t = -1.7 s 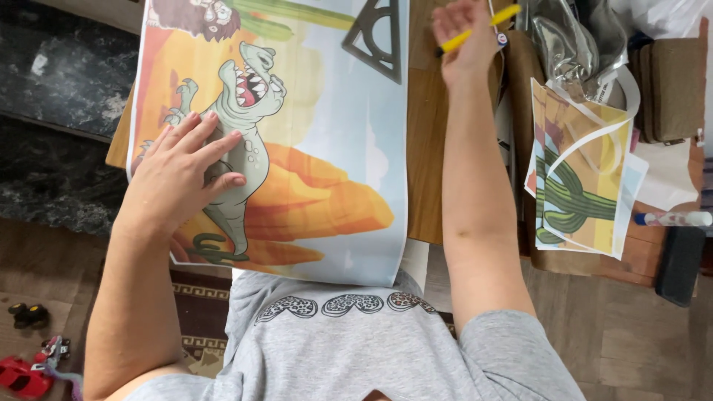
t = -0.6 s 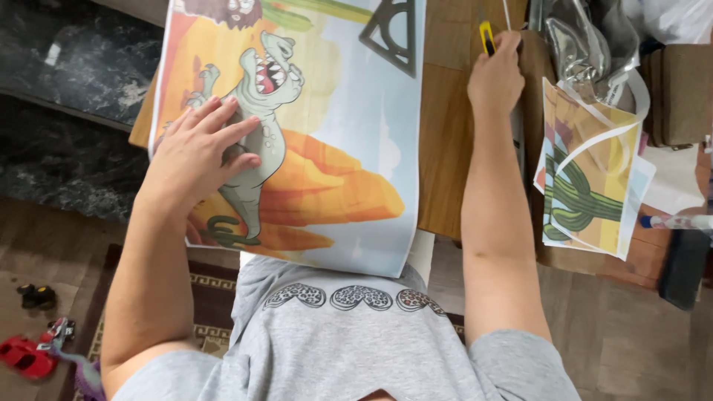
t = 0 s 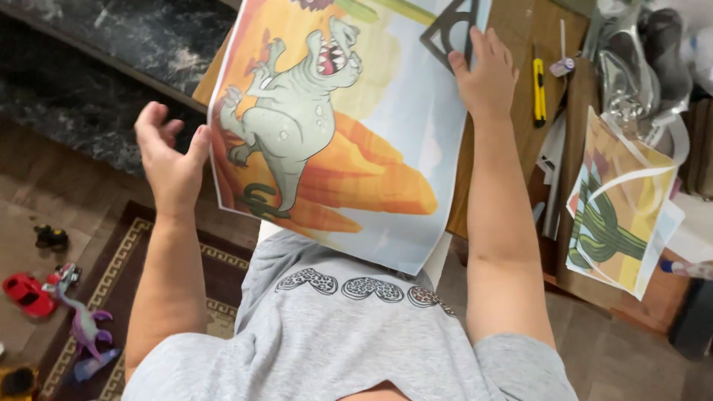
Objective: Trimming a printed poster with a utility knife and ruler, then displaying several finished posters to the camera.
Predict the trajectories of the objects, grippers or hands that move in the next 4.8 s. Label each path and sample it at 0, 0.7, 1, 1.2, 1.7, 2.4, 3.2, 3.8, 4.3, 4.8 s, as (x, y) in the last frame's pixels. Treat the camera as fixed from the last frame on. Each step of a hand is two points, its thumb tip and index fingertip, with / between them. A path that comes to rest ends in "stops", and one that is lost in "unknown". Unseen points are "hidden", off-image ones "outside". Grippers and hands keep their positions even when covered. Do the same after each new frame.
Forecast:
dinosaur and caveman poster: (345, 91) (341, 92) (337, 93) (340, 93) (337, 98) (388, 100) (443, 114) (429, 110) (395, 104) (380, 96)
dark triangle ruler: (455, 36) (473, 48) (501, 56) (501, 64) (501, 64) hidden hidden hidden hidden hidden
left hand: (204, 130)/(160, 106) (211, 131)/(210, 134) (210, 135)/(218, 133) (214, 143)/(215, 132) (210, 143)/(212, 130) (297, 199)/(299, 178) (311, 176)/(321, 161) outside outside outside
right hand: (458, 54)/(473, 33) (460, 67)/(481, 58) (495, 80)/(502, 73) (478, 105)/(485, 87) (436, 269)/(441, 278) (585, 159)/(591, 152) (596, 137)/(615, 118) (576, 113)/(587, 99) (585, 107)/(583, 116) (561, 114)/(560, 116)

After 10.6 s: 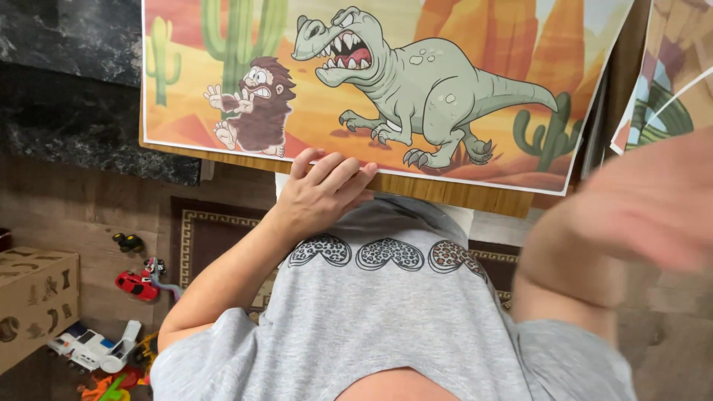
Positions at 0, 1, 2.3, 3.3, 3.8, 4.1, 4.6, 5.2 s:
dinosaur and caveman poster: (379, 50) (370, 56) (372, 61) (353, 51) (327, 46) (337, 51) (344, 46) (346, 48)
left hand: (375, 192)/(371, 170) (245, 149)/(231, 149) (167, 118)/(139, 101) (122, 104)/(104, 95) (103, 111)/(84, 107) (116, 107)/(95, 102) (126, 110)/(106, 104) (128, 106)/(108, 97)
right hand: (604, 146)/(700, 94) (437, 197)/(429, 174) (388, 195)/(393, 156) (388, 207)/(387, 155) (420, 195)/(424, 135) (422, 190)/(430, 130) stops

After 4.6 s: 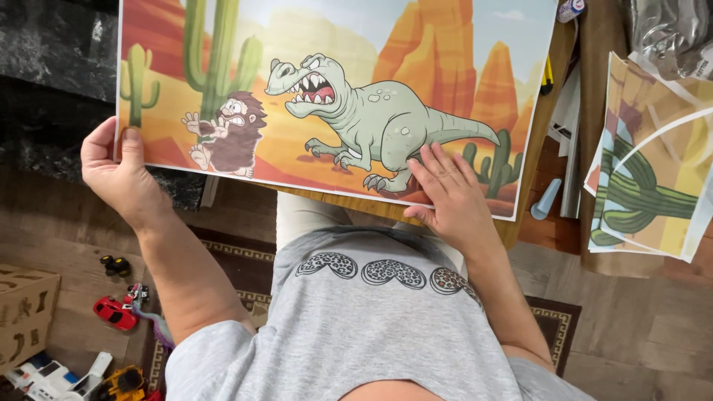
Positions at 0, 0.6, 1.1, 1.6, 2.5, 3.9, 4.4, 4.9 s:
left hand: (133, 129)/(115, 123) (135, 126)/(118, 117) (133, 126)/(116, 115) (121, 125)/(116, 115) (131, 137)/(111, 118) (146, 136)/(143, 122) (144, 157)/(131, 161) (108, 66)/(145, 71)
right hand: (404, 213)/(411, 161) (404, 214)/(413, 162) (405, 213)/(413, 163) (406, 213)/(413, 162) (434, 206)/(432, 184) (502, 153)/(535, 131) (503, 147)/(536, 127) (504, 144)/(532, 114)

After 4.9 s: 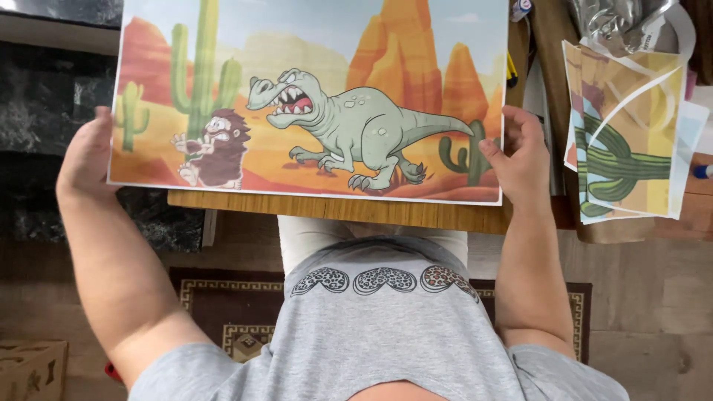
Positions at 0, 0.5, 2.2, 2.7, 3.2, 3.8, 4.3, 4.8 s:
dinosaur and caveman poster: (312, 91) (311, 91) (675, 81) (707, 49) (692, 46) outside stops
cactus print sheet: (629, 131) (629, 131) (629, 131) (629, 131) (629, 131) (705, 93) (675, 109) (655, 116)
pair of cactus print sheets: hidden hidden (612, 107) (612, 107) (612, 107) (612, 107) (642, 118) (578, 111)
left hand: (107, 113)/(141, 115) (136, 135)/(139, 84) (487, 26)/outside (594, 3)/outside outside (574, 82)/(583, 59) (540, 182)/(544, 176) (532, 197)/(552, 177)

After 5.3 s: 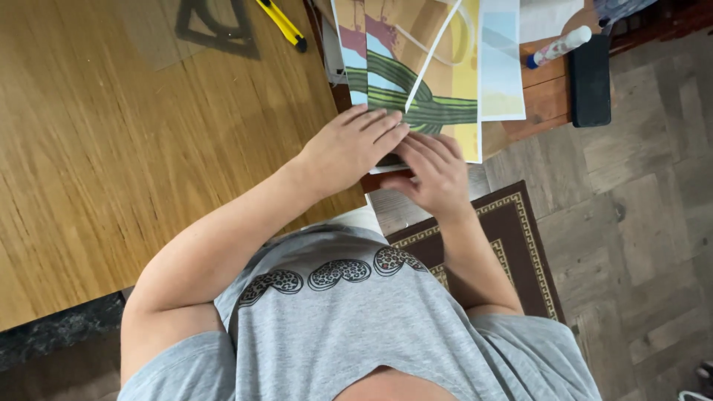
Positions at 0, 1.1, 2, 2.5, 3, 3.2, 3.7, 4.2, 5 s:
cactus print sheet: (423, 69) (427, 76) (436, 69) (438, 71) (388, 93) (388, 93) (378, 87) (385, 86) (385, 86)
pair of cactus print sheets: (356, 72) (364, 80) (374, 86) (375, 80) (337, 131) (238, 137) (135, 184) (135, 172) (120, 155)
left hand: (384, 144)/(406, 124) (374, 123)/(369, 134) (374, 131)/(393, 128) (416, 197)/(411, 128) (182, 195)/(229, 143) outside/(63, 156) outside (9, 199)/outside outside
right hand: (382, 176)/(396, 141) (453, 160)/(473, 123) (493, 142)/(498, 122) (443, 181)/(446, 175) (372, 210)/(375, 195) (391, 193)/(388, 200) (395, 116)/(403, 91) (247, 150)/(249, 120) (213, 99)/(219, 91)

